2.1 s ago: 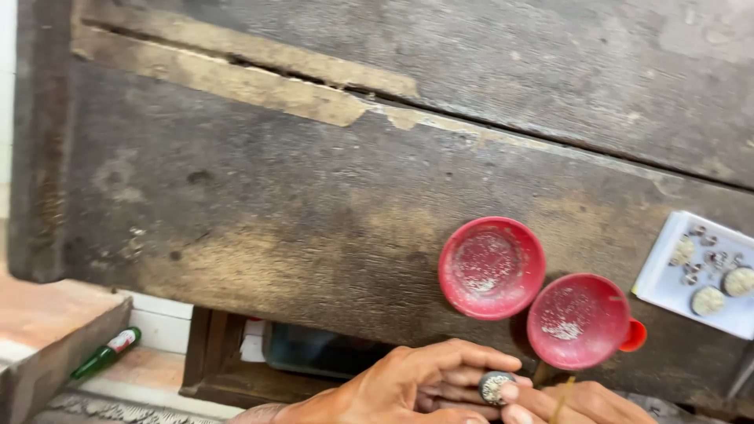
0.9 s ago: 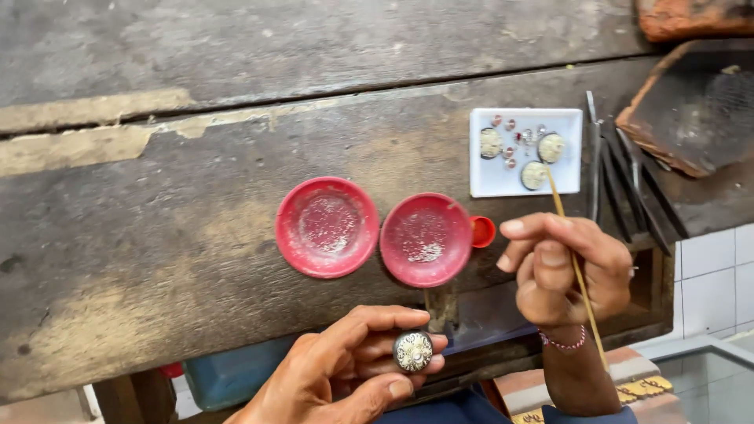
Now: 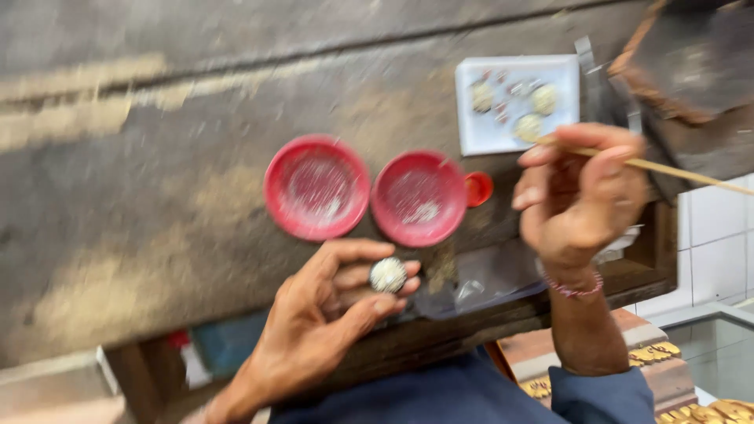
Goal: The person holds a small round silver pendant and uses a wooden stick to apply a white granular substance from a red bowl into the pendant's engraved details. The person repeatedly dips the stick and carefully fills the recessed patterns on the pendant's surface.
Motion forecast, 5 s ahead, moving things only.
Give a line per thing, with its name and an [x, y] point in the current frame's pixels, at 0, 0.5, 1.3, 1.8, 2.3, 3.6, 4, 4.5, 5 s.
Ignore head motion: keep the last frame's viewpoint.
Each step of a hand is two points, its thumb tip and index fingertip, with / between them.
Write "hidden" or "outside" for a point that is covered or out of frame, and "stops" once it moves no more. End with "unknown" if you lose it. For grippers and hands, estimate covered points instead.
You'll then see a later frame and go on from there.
thin wooden stick: [648, 165] [583, 178] [571, 179] [572, 201] [568, 224] [564, 211] [563, 217] [537, 229] [535, 238]
left hand: [393, 300]/[391, 255] [389, 300]/[385, 256] [391, 302]/[381, 265] [387, 302]/[389, 270] [370, 302]/[403, 265] [381, 297]/[376, 248] [386, 294]/[382, 246] stops
right hand: [619, 154]/[572, 135] [553, 172]/[547, 171] [546, 169]/[556, 160] [530, 178]/[535, 165] [512, 185]/[511, 175] [529, 182]/[536, 176] [538, 196]/[527, 183] [510, 201]/[499, 193] [502, 204]/[483, 178]

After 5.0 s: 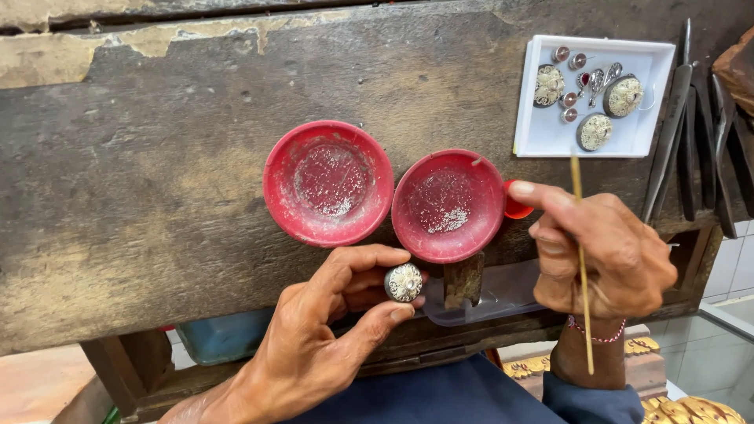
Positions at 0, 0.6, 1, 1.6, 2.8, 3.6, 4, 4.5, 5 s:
thin wooden stick: [582, 266] [661, 247] [641, 237] [686, 259] [670, 258] [680, 245] [645, 274] [576, 312] [569, 317]
left hand: [404, 313]/[403, 258] [413, 323]/[391, 277] [416, 322]/[390, 279] [414, 328]/[398, 280] [411, 325]/[395, 276] [410, 326]/[399, 274] [415, 326]/[401, 276] [419, 325]/[391, 279] [419, 329]/[391, 284]
right hand: [547, 219]/[529, 186] [634, 219]/[640, 182] [630, 230]/[630, 208] [609, 225]/[608, 220] [581, 213]/[580, 211] [614, 224]/[611, 215] [602, 271]/[590, 253] [526, 308]/[521, 288] [502, 306]/[500, 291]

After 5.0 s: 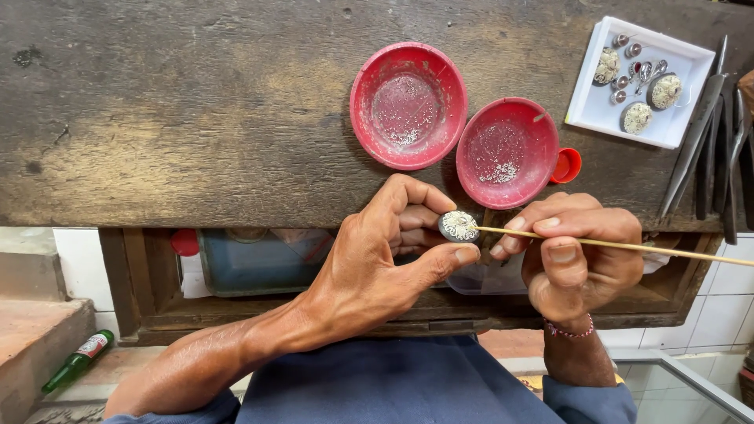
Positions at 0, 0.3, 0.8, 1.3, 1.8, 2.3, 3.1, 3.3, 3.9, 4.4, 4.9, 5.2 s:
thin wooden stick: [622, 246] [613, 243] [614, 237] [621, 231] [623, 230] [676, 249] [704, 231] [701, 231] [699, 229] [700, 229] [644, 231] [635, 225]
left hand: [471, 257]/[445, 215] [470, 255]/[446, 215] [471, 256]/[446, 214] [469, 258]/[457, 215] [466, 256]/[466, 218] [465, 255]/[468, 219] [463, 254]/[469, 212] [462, 254]/[469, 212] [462, 252]/[468, 211] [460, 251]/[469, 209] [460, 238]/[480, 198] [458, 240]/[480, 200]
right hand: [558, 236]/[553, 227] [553, 234]/[546, 224] [552, 230]/[547, 221] [559, 228]/[552, 219] [560, 227]/[555, 219] [619, 227]/[611, 218] [630, 181]/[622, 180] [626, 180]/[619, 179] [625, 179]/[619, 179] [634, 182]/[631, 183] [588, 226]/[569, 219] [572, 220]/[552, 213]

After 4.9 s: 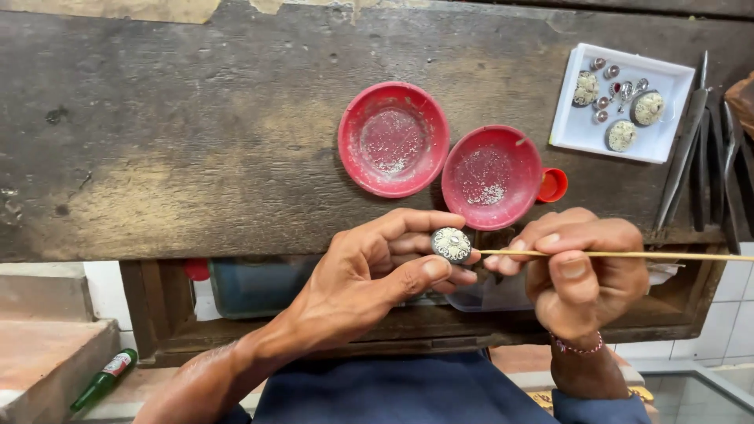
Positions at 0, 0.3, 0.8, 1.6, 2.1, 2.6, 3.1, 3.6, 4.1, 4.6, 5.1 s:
thin wooden stick: [624, 254] [615, 248] [602, 245] [605, 237] [617, 246] [574, 265] [604, 254] [623, 253] [623, 245] [618, 244] [616, 241]
left hand: [445, 265]/[465, 225] [442, 267]/[465, 227] [443, 267]/[465, 226] [439, 268]/[462, 235] [444, 272]/[458, 238] [451, 272]/[452, 233] [452, 271]/[452, 227] stops
right hand: [570, 250]/[554, 242] [553, 245]/[537, 237] [544, 243]/[533, 235] [549, 239]/[537, 234] [572, 241]/[554, 239] [551, 206]/[534, 199] [595, 257]/[575, 215] [585, 229]/[574, 204] [574, 226]/[565, 218] [567, 220]/[556, 218] [569, 218]/[559, 216]

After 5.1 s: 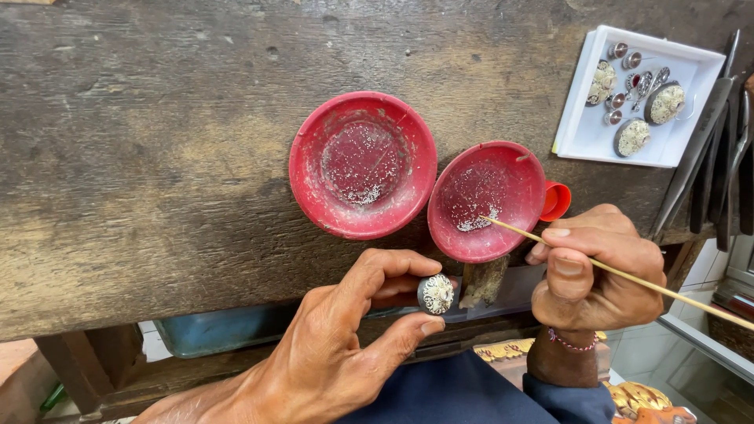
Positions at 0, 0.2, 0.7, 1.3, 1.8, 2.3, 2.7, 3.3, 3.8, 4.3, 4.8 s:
thin wooden stick: [622, 274] [623, 275] [621, 274] [621, 273] [631, 275] [631, 274] [628, 272] [632, 274] [635, 263] stops
right hand: [570, 246]/[556, 236] [570, 246]/[557, 236] [569, 247]/[556, 237] [564, 244]/[554, 236] [579, 247]/[563, 236] [575, 244]/[564, 236] [570, 244]/[562, 235] [576, 245]/[564, 236] [586, 234]/[571, 226] stops

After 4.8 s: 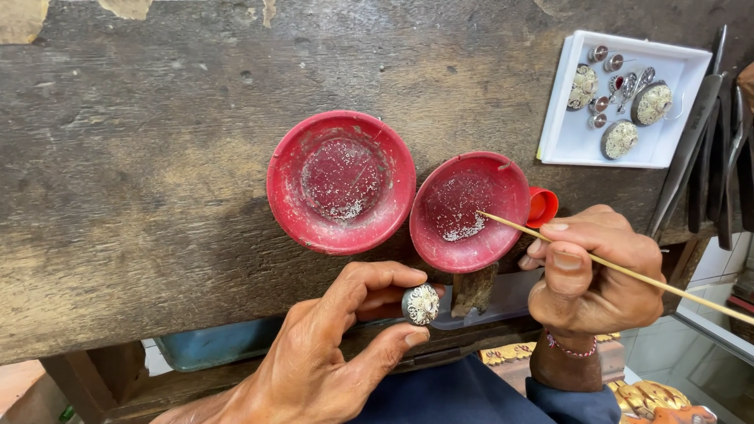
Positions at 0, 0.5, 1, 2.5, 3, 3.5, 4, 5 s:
thin wooden stick: [620, 269] [623, 265] [623, 265] [587, 327] [587, 318] [588, 323] [590, 327] [586, 338]
left hand: [419, 337]/[418, 274] [419, 334]/[418, 277] [418, 334]/[416, 277] [417, 336]/[401, 288] [417, 334]/[402, 289] [417, 336]/[402, 290] [417, 339]/[401, 292] [414, 348]/[406, 298]
right hand: [570, 241]/[556, 233] [577, 237]/[564, 230] [571, 238]/[558, 229] [524, 311]/[511, 291] [523, 304]/[509, 286] [521, 306]/[507, 288] [520, 306]/[515, 292] [518, 317]/[520, 302]

